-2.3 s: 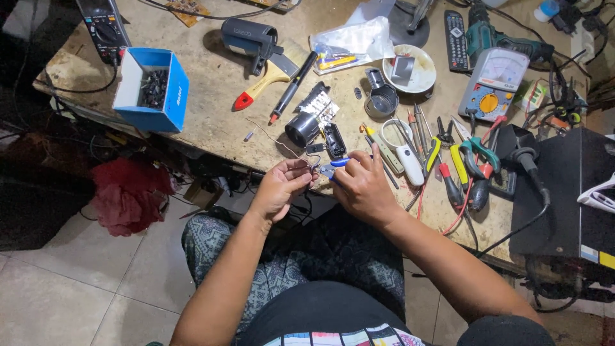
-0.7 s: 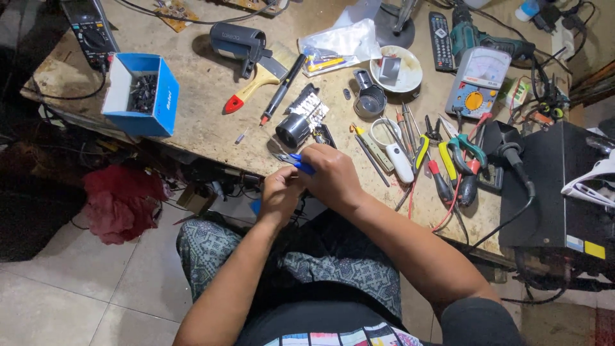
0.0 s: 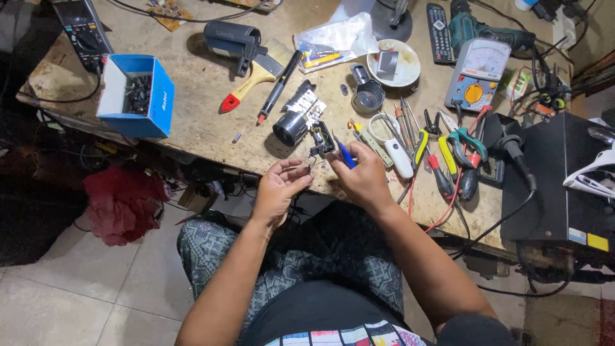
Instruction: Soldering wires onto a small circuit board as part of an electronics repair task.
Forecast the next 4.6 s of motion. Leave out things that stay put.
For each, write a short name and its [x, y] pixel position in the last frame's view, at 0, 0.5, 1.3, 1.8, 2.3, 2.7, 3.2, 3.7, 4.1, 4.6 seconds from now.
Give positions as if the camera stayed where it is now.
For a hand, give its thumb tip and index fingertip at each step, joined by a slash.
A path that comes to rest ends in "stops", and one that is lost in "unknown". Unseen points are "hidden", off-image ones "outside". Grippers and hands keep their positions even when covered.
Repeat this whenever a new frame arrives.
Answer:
blue-handled flush cutters: [345, 156] [336, 178] [331, 180] [334, 187] [333, 179] [333, 181] [357, 175] [365, 172] stops
small switch board with wires: [309, 167] [314, 168] [318, 172] [317, 169] [319, 172] [319, 174] [314, 168] [310, 168] [322, 145] [330, 145]
left hand: [310, 176]/[301, 161] [313, 177]/[302, 162] [317, 181]/[303, 165] [316, 181]/[304, 165] [319, 185]/[306, 165] [319, 185]/[305, 166] [315, 180]/[303, 165] [303, 180]/[299, 166] [325, 155]/[325, 143] [326, 150]/[329, 142]
right hand: [328, 158]/[339, 161] [332, 190]/[347, 188] [332, 192]/[346, 188] [328, 193]/[342, 197] [337, 192]/[348, 185] [337, 194]/[349, 189] [349, 182]/[369, 179] [357, 144]/[356, 142] [333, 143]/[326, 133] [340, 131]/[336, 130]

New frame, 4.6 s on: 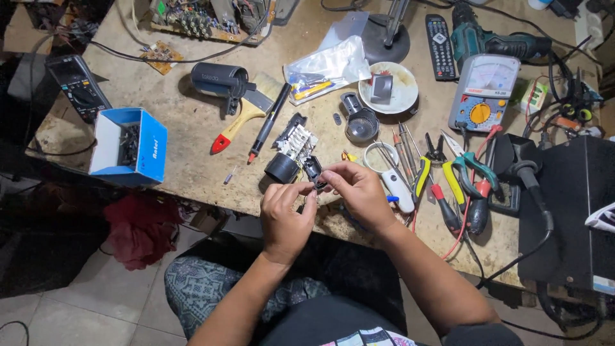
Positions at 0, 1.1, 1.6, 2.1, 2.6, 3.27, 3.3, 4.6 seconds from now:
small switch board with wires: [316, 188] [311, 179] hidden hidden hidden hidden hidden [290, 193]
left hand: [312, 194]/[314, 187] [312, 177]/[309, 179] [300, 172]/[297, 174] [303, 176]/[300, 177] [306, 185]/[299, 183] [315, 197]/[301, 200] [315, 197]/[301, 199] [296, 181]/[293, 181]
right hand: [326, 173]/[323, 170] [320, 190]/[326, 168] [321, 177]/[333, 165] [321, 169]/[318, 156] [308, 167]/[308, 168] [329, 177]/[334, 182] [329, 178]/[334, 182] [316, 156]/[308, 158]

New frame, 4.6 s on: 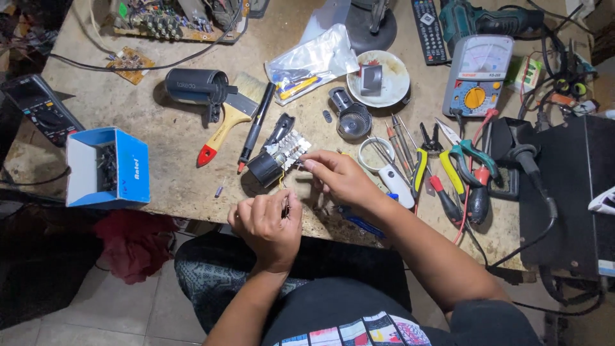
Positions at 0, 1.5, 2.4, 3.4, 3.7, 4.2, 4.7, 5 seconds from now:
black soldering iron: [537, 179] [451, 196] [350, 162] [311, 170] [308, 171] stops
small switch board with wires: [286, 206] [288, 191] [280, 174] stops
left hand: [291, 193]/[289, 193] [283, 178]/[286, 184] [279, 178]/[285, 186] stops
right hand: [310, 163]/[301, 165] [452, 212]/[464, 194] [348, 163]/[344, 155] [293, 172]/[294, 164] [293, 175]/[289, 167] [290, 177]/[286, 171] stops

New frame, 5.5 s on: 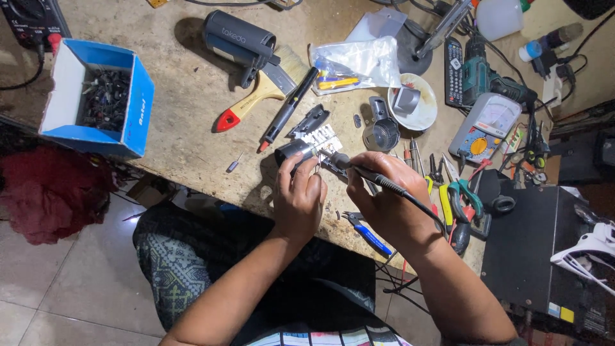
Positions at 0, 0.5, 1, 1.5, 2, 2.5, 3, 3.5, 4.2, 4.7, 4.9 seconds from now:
black soldering iron: [366, 173] [366, 169] [369, 165] [369, 168] [369, 168] [368, 168] [378, 175] [414, 188] [549, 249] [555, 261] [542, 244]
small switch board with wires: [318, 166] [317, 167] [317, 165] [317, 165] [316, 165] [316, 165] [314, 166] [311, 167] [292, 167] [288, 161] [287, 162]
left hand: [317, 171]/[315, 182] [318, 172]/[315, 184] [318, 173]/[314, 183] [318, 173]/[315, 185] [318, 172]/[314, 185] [318, 172]/[315, 185] [317, 172]/[315, 184] [316, 171]/[315, 185] [323, 169]/[325, 182] [324, 172]/[327, 178] [324, 172]/[327, 177]
right hand: [354, 172]/[352, 164] [353, 171]/[352, 160] [355, 167]/[353, 160] [353, 166]/[354, 160] [355, 168]/[353, 160] [354, 168]/[352, 161] [360, 172]/[362, 165] [397, 181]/[398, 175] [559, 260]/[562, 256] [552, 261]/[560, 260] [538, 243]/[543, 240]

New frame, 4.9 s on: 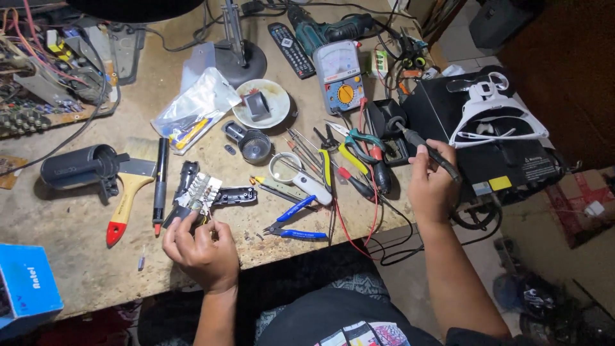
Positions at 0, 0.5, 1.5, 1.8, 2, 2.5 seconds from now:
black soldering iron: [426, 148] [407, 137] stops
small switch board with wires: [207, 221] [210, 220] [219, 234] [227, 257] stops
left hand: [205, 222]/[209, 225] [206, 220]/[211, 224] [208, 221]/[207, 223] [209, 220]/[200, 221] [190, 236]/[180, 237] [212, 279]/[197, 277]
right hand: [422, 149]/[425, 144] [404, 148]/[416, 135] [254, 204]/[248, 186] [247, 203]/[240, 185] [254, 206]/[248, 192] [256, 278]/[251, 270]

